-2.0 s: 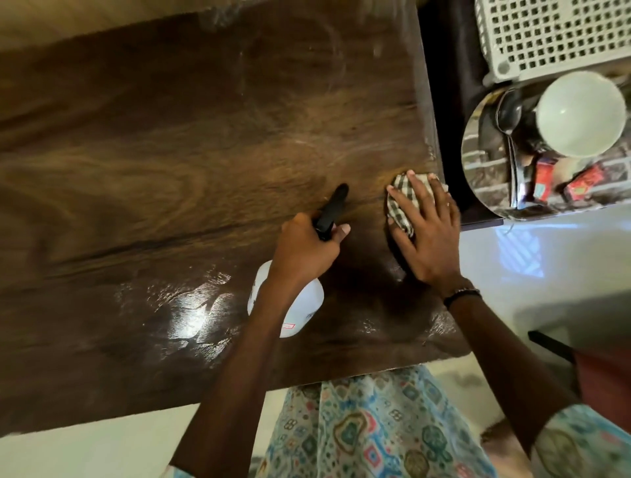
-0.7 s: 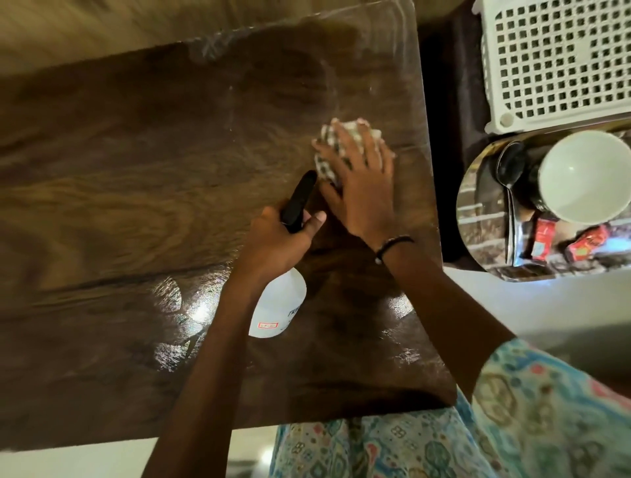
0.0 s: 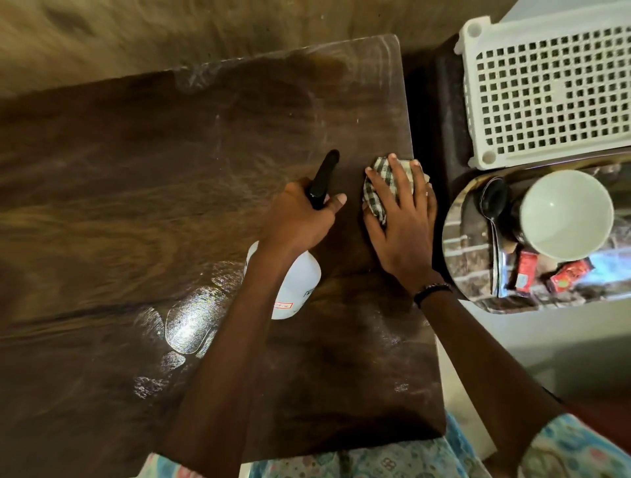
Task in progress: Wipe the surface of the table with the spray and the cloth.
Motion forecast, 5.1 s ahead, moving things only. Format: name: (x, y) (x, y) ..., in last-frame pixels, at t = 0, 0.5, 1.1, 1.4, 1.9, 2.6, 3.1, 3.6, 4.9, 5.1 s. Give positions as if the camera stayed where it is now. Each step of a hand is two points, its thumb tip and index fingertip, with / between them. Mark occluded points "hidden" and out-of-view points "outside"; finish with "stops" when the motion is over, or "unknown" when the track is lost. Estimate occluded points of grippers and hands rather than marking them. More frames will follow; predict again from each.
white spray bottle with black trigger: (291, 276) (259, 251) (195, 258) (189, 269) (155, 286) (157, 341) (195, 405) outside (38, 471) outside
checkered cloth: (394, 185) (369, 84) (217, 129) (355, 108) (160, 115) (267, 165) (375, 232) (276, 372) (163, 280) (107, 185)
left hand: (345, 189)/(328, 195) (294, 155)/(273, 156) (223, 160)/(215, 158) (215, 171)/(211, 183) (186, 186)/(175, 193) (193, 245)/(179, 260) (232, 314)/(226, 309) (257, 411)/(237, 429) (80, 370)/(71, 382) (9, 311)/outside
right hand: (368, 209)/(374, 169) (341, 107)/(350, 67) (217, 175)/(200, 149) (340, 135)/(333, 98) (163, 152)/(138, 126) (241, 192)/(247, 155) (347, 251)/(355, 216) (256, 403)/(246, 371) (135, 302)/(142, 267) (77, 208)/(87, 173)

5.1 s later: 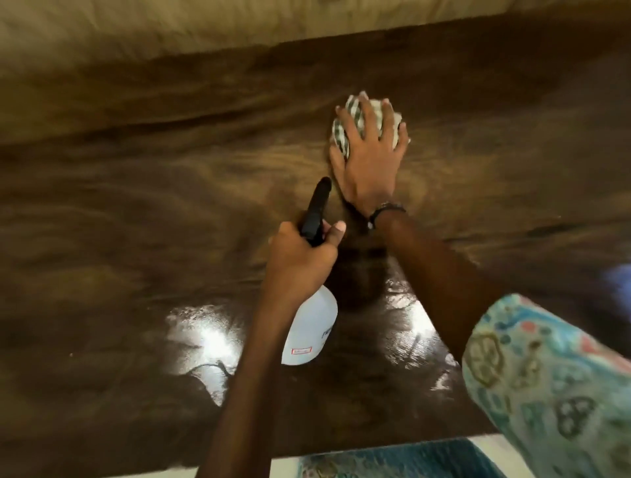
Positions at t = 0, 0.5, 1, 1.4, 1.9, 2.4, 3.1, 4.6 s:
white spray bottle with black trigger: (309, 318) (199, 348) outside outside outside outside outside outside
checkered cloth: (367, 123) (260, 207) (291, 323) (316, 419) (90, 219) outside outside outside
left hand: (344, 216)/(331, 231) (263, 246)/(242, 262) (270, 352)/(255, 372) (240, 396)/(232, 413) (49, 330)/(32, 347) outside outside outside
right hand: (332, 145)/(340, 114) (262, 245)/(247, 221) (277, 346)/(266, 309) (310, 443)/(289, 406) (149, 226)/(141, 194) outside outside outside

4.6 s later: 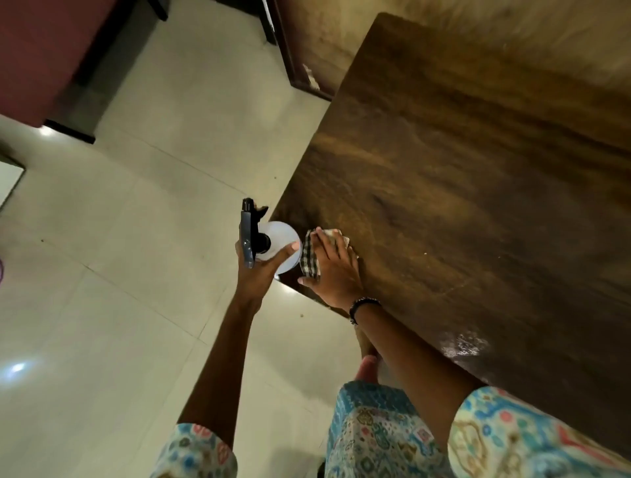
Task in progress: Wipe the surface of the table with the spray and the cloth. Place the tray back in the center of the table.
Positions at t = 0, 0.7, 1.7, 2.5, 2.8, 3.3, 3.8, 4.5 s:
checkered cloth: (320, 251) (327, 262) stops
left hand: (300, 244)/(265, 233) (594, 321)/(564, 307) unknown
right hand: (301, 279)/(312, 235) outside/(623, 306) unknown

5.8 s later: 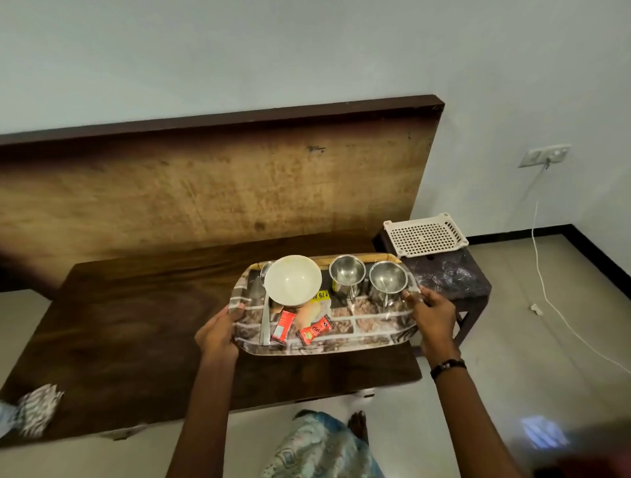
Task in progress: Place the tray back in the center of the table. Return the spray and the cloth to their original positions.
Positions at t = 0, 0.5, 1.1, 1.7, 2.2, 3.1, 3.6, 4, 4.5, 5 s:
brick-patterned tray with cups and bowl: (325, 305) (233, 324) (181, 332) (207, 321) (211, 318) (211, 309) stops
left hand: (249, 309)/(240, 308) (143, 334)/(148, 335) (112, 341)/(120, 342) (155, 335)/(158, 337) (161, 333)/(161, 330) (150, 317)/(156, 316) (154, 311)/(153, 305) (125, 334)/(131, 331) (46, 388)/(52, 381) outside
right hand: (403, 293)/(408, 286) (310, 309)/(320, 304) (245, 323)/(252, 320) (257, 313)/(261, 313) (257, 312)/(265, 311) (252, 300)/(255, 303) (203, 305)/(202, 303) (181, 313)/(175, 314) (101, 353)/(76, 358) outside

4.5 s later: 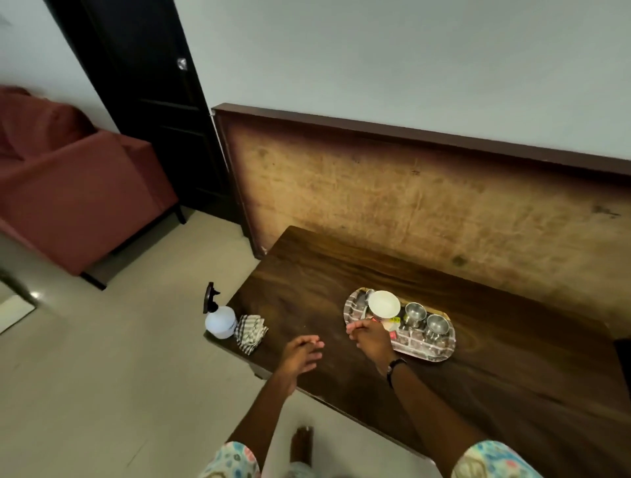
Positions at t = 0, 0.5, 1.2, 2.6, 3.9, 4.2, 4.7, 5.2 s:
white spray bottle with black trigger: (219, 319) (219, 319) (224, 319) (430, 353) outside outside outside outside
checkered cloth: (250, 333) (250, 333) (249, 329) (482, 340) outside outside outside outside
left hand: (316, 343)/(320, 339) (225, 337)/(217, 329) (227, 305)/(223, 292) (470, 321)/(457, 308) outside outside outside outside
right hand: (357, 336)/(347, 332) (262, 315)/(256, 313) (240, 332)/(265, 323) (480, 333)/(476, 322) outside outside outside outside

